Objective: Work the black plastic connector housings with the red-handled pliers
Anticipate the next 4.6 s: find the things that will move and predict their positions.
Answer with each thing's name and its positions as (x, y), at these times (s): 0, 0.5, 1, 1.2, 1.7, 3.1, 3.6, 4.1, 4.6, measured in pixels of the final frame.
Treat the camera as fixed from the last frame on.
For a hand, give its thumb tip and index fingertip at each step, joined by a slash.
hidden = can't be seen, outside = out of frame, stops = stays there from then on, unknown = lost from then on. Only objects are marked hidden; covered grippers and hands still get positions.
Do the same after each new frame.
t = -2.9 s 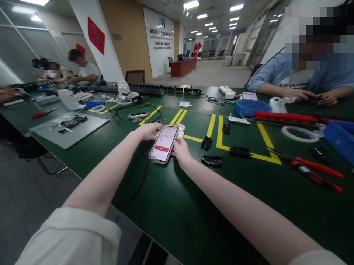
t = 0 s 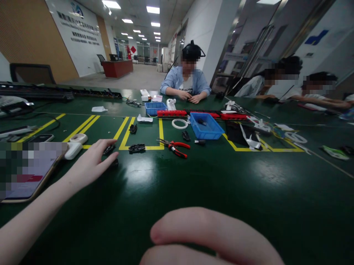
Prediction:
smartphone in a pinkish case: (28, 171) (28, 171) (43, 162) (28, 162) (22, 157) (25, 150) (25, 153) (15, 161) (15, 161)
red-handled pliers: (174, 147) (174, 147) (174, 147) (174, 147) (174, 147) (174, 147) (172, 141) (175, 143) (182, 155)
white rectangular power bank: (72, 150) (72, 150) (72, 150) (72, 150) (72, 150) (57, 147) stops
left hand: (117, 153)/(117, 143) (117, 164)/(117, 149) (63, 162)/(24, 142) (54, 162)/(16, 140) (65, 154)/(22, 134) (46, 156)/(10, 142) (51, 155)/(17, 138) (127, 150)/(130, 142) (138, 136)/(138, 129)

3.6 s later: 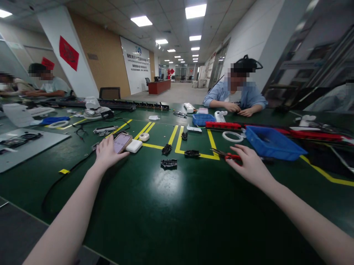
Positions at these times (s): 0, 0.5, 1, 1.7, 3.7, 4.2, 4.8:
red-handled pliers: (230, 156) (229, 159) (241, 174) (241, 228) (227, 197) (222, 199) (227, 200)
black plastic connector housing: (184, 135) (184, 135) (186, 138) (189, 142) (197, 196) stops
left hand: (129, 150)/(114, 134) (188, 156)/(189, 150) (194, 145)/(193, 139) (187, 142)/(188, 143) unknown
right hand: (225, 159)/(226, 149) (230, 163)/(236, 153) (241, 178)/(244, 172) (248, 236)/(242, 217) (229, 205)/(225, 190) (226, 207)/(221, 192) (236, 207)/(228, 192)

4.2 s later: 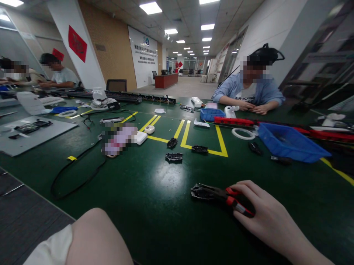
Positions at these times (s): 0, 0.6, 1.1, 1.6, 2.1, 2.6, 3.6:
black plastic connector housing: (202, 193) (203, 194) (203, 194) (197, 188) stops
right hand: (234, 205)/(228, 190) (245, 206)/(236, 191) (241, 206)/(233, 190) (239, 207)/(231, 192) (239, 204)/(233, 188) (241, 204)/(235, 189) (240, 211)/(232, 195)

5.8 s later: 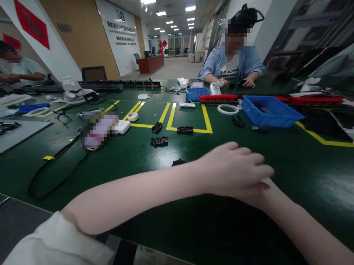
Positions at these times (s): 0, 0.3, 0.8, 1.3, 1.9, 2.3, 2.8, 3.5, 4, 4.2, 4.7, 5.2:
red-handled pliers: hidden (212, 173) (220, 168) (218, 172) (215, 176) (214, 177) (215, 174) (216, 175) (216, 174) (221, 171) (219, 169) (220, 167)
black plastic connector housing: (179, 163) (183, 169) (184, 169) (183, 171) (184, 173) (184, 173) (184, 171) (185, 171) (185, 170) (185, 171) (185, 170) (183, 168)
left hand: (268, 186)/(259, 175) (189, 180)/(196, 156) (190, 178)/(189, 166) (193, 181)/(191, 166) (192, 183)/(191, 170) (192, 184)/(190, 170) (191, 182)/(193, 167) (193, 182)/(193, 169) (193, 182)/(195, 167) (193, 182)/(196, 166) (187, 175)/(189, 174) (192, 174)/(195, 169)
right hand: (216, 171)/(213, 166) (218, 177)/(212, 166) (223, 171)/(217, 161) (221, 174)/(216, 165) (222, 178)/(216, 171) (221, 178)/(214, 171) (221, 177)/(215, 170) (222, 178)/(216, 171) (222, 178)/(216, 170) (224, 173)/(219, 165) (222, 172)/(218, 164) (224, 169)/(220, 160)

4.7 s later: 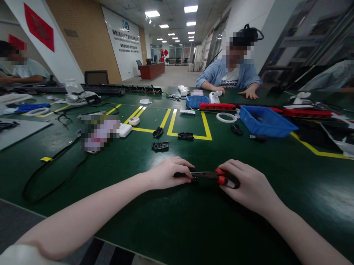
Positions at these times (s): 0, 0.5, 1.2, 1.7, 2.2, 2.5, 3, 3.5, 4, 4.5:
red-handled pliers: (219, 177) (221, 174) (209, 181) (209, 178) (206, 173) (194, 177) (215, 178) (228, 176) (219, 174) (219, 177)
left hand: (188, 181)/(190, 181) (193, 181)/(197, 176) (217, 189)/(222, 185) (212, 181)/(222, 182) (211, 184)/(216, 179) (205, 183)/(207, 179) (209, 199)/(211, 181) (184, 178)/(185, 167) (189, 183)/(192, 171) (187, 182)/(187, 177)
right hand: (223, 180)/(218, 172) (224, 176)/(220, 168) (207, 195)/(206, 171) (200, 201)/(210, 160) (214, 186)/(213, 159) (206, 185)/(204, 164) (222, 178)/(219, 162) (230, 179)/(228, 164) (224, 178)/(220, 165) (224, 181)/(220, 167)

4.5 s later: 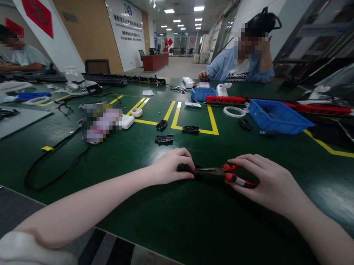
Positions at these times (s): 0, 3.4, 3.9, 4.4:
smartphone in a pinkish case: (103, 125) (129, 123) (110, 124) (109, 126)
left hand: (193, 177)/(193, 172) (138, 143)/(126, 96) (121, 128)/(109, 103) (122, 125)/(110, 106)

